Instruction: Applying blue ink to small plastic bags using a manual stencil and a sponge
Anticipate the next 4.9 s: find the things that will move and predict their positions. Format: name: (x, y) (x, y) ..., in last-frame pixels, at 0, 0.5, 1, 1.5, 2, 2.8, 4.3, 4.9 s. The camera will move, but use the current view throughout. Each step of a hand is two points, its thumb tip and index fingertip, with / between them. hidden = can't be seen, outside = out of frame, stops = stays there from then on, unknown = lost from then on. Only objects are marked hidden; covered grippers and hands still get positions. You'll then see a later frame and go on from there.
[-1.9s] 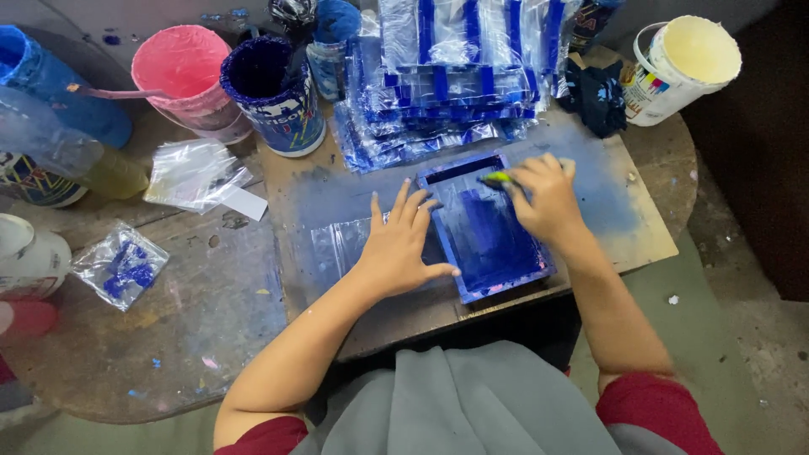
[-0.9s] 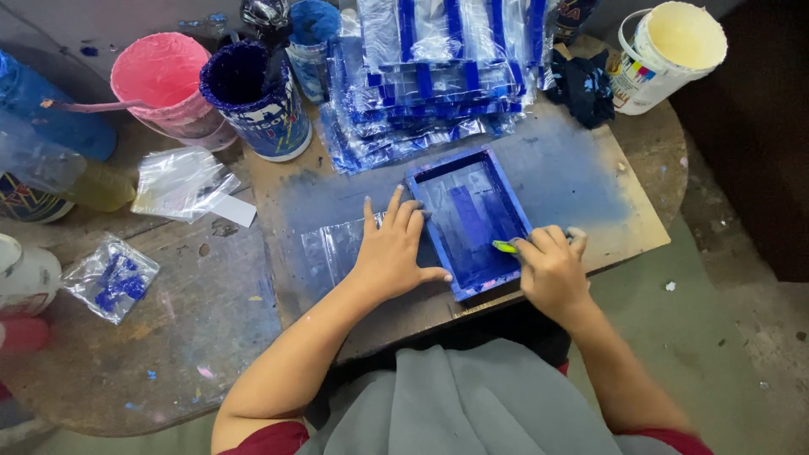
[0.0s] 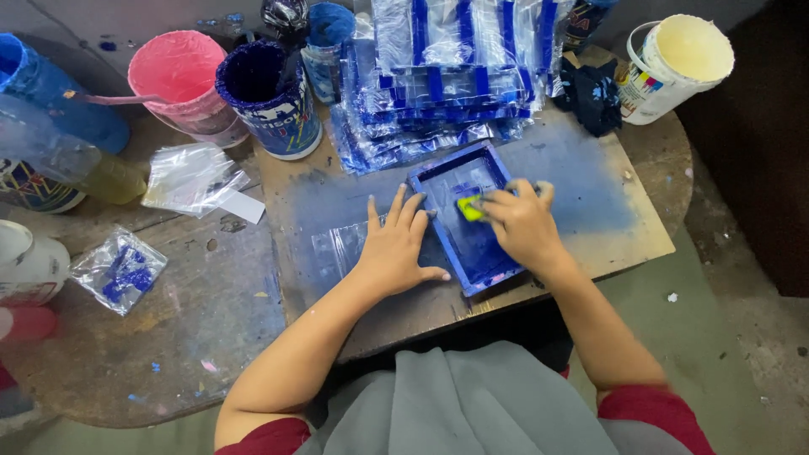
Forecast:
yellow sponge: (471, 207) (493, 237) (473, 187) (505, 258) (468, 178) (503, 268) (469, 192) (489, 203)
left hand: (449, 277)/(428, 222) (457, 260)/(425, 222) (457, 262)/(426, 222) (437, 253)/(423, 215) (403, 233)/(427, 222) (404, 233)/(426, 221) (402, 229)/(428, 220) (398, 228)/(425, 222)
right hand: (489, 207)/(483, 213) (512, 233)/(501, 237) (492, 180)/(481, 185) (521, 249)/(515, 254) (483, 173)/(479, 172) (521, 264)/(510, 262) (483, 187)/(480, 188) (504, 201)/(499, 202)

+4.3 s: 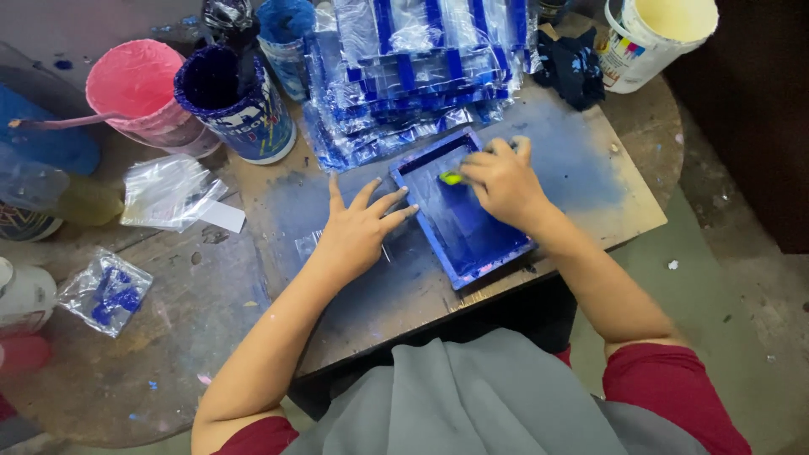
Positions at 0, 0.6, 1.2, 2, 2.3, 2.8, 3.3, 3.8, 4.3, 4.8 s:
yellow sponge: (453, 178) (473, 188) (487, 240) (463, 220) (487, 260) stops
left hand: (386, 224)/(412, 212) (381, 223)/(409, 213) (405, 224)/(408, 215) (406, 225)/(409, 212) (406, 225)/(408, 213) (400, 236)/(408, 215) (351, 247)/(356, 228) (324, 251)/(313, 214) (302, 251)/(289, 218) (372, 239)/(366, 233)
right hand: (466, 173)/(464, 173) (488, 185)/(484, 187) (504, 235)/(494, 235) (482, 217)/(469, 219) (507, 260)/(494, 259) (524, 239)/(512, 222) (504, 187)/(504, 175) (506, 186)/(510, 174) (518, 177)/(511, 178) (495, 127)/(492, 123)

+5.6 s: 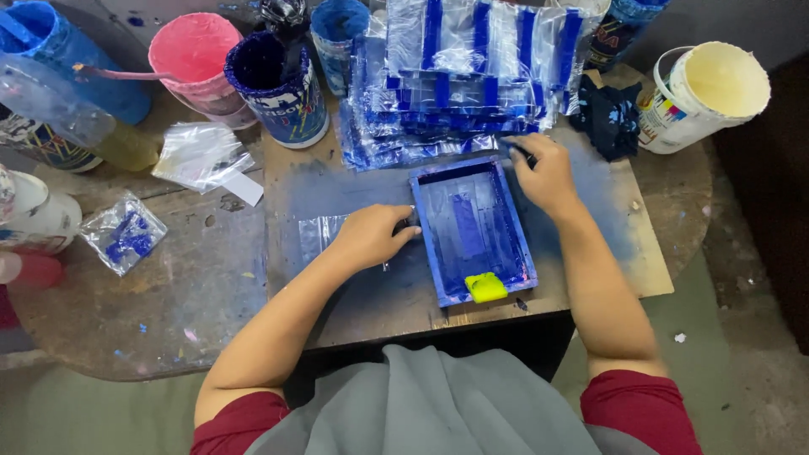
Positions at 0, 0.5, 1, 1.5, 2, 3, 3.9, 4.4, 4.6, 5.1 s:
blue wooden stencil frame: (471, 230) (471, 230) (471, 230) (471, 230) (471, 230) (471, 230) (471, 230) (475, 234) (476, 234) (523, 218)
yellow sponge: (485, 287) (485, 287) (485, 287) (485, 287) (485, 287) (485, 287) (485, 287) (492, 290) (493, 291) (537, 282)
left hand: (413, 232)/(409, 214) (421, 230)/(408, 238) (398, 233)/(390, 237) (403, 244)/(396, 244) (398, 240)/(391, 239) (382, 253)/(393, 218) (380, 253)/(391, 217) (378, 252)/(391, 219) (379, 253)/(390, 223) (374, 252)/(385, 224)
right hand: (511, 150)/(505, 141) (511, 161)/(506, 147) (518, 193)/(511, 146) (508, 189)/(500, 148) (510, 207)/(503, 160) (527, 211)/(518, 180) (516, 246)/(518, 220) (518, 252)/(522, 226) (521, 250)/(523, 222) (568, 244)/(578, 217)

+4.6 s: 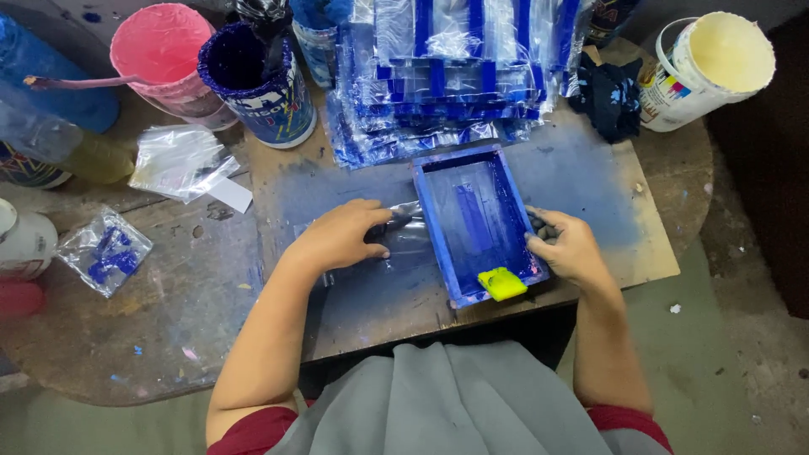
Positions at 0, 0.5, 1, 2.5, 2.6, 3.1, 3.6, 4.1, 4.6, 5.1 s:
blue wooden stencil frame: (480, 225) (529, 206) (560, 196) (406, 219) (407, 217) (406, 227) (406, 227) (412, 218) stops
yellow sponge: (502, 283) (546, 271) (563, 260) (417, 285) (417, 283) (417, 292) (420, 289) (426, 278) stops
left hand: (384, 255)/(393, 221) (379, 253)/(387, 222) (430, 257)/(447, 216) (350, 262)/(339, 217) (352, 259)/(339, 213) (360, 264)/(341, 220) (358, 262)/(341, 223) (361, 253)/(349, 219) stops
right hand: (528, 239)/(528, 209) (576, 231)/(585, 201) (607, 229)/(607, 217) (454, 242)/(460, 208) (457, 240)/(464, 208) (463, 239)/(461, 216) (472, 237)/(456, 217) (474, 233)/(462, 210) stops

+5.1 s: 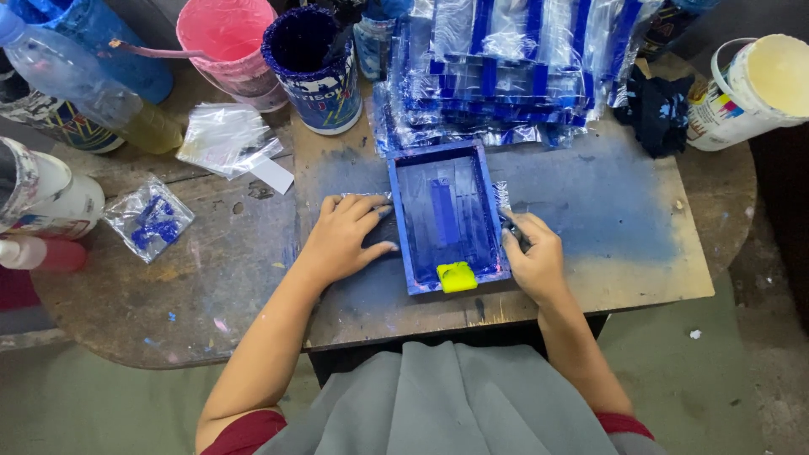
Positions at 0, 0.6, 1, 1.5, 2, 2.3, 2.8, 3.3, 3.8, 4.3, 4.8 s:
yellow sponge: (456, 277) (456, 277) (456, 277) (456, 277) (456, 277) (456, 277) (456, 277) (456, 277) (456, 277) (456, 277) (459, 222)
left hand: (392, 245)/(386, 212) (362, 244)/(361, 209) (356, 239)/(341, 198) (352, 232)/(334, 200) (343, 209)/(332, 209) (326, 218)/(314, 220) (322, 214)/(311, 210) (321, 214)/(308, 210) (319, 214)/(307, 209) (399, 257)/(391, 189) (416, 261)/(397, 193)
right hand: (503, 232)/(498, 216) (521, 222)/(513, 198) (522, 216)/(519, 196) (520, 212)/(517, 198) (520, 211)/(513, 195) (520, 211)/(513, 195) (520, 212)/(512, 192) (520, 211)/(511, 192) (520, 212)/(512, 193) (488, 279)/(471, 258) (470, 229)/(467, 222)

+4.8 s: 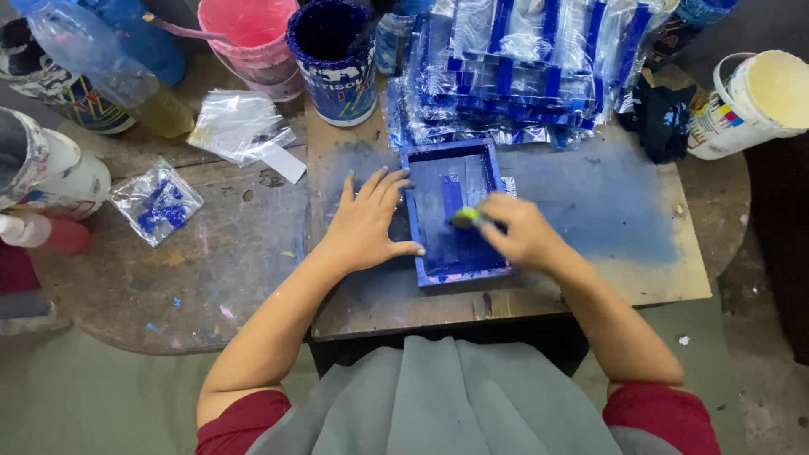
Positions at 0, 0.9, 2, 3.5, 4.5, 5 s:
yellow sponge: (466, 217) (470, 222) (448, 258) (452, 206) (432, 200) (442, 225)
right hand: (477, 224)/(474, 217) (485, 222)/(472, 219) (462, 266)/(451, 254) (476, 208)/(457, 202) (450, 200)/(433, 197) (461, 228)/(446, 223)

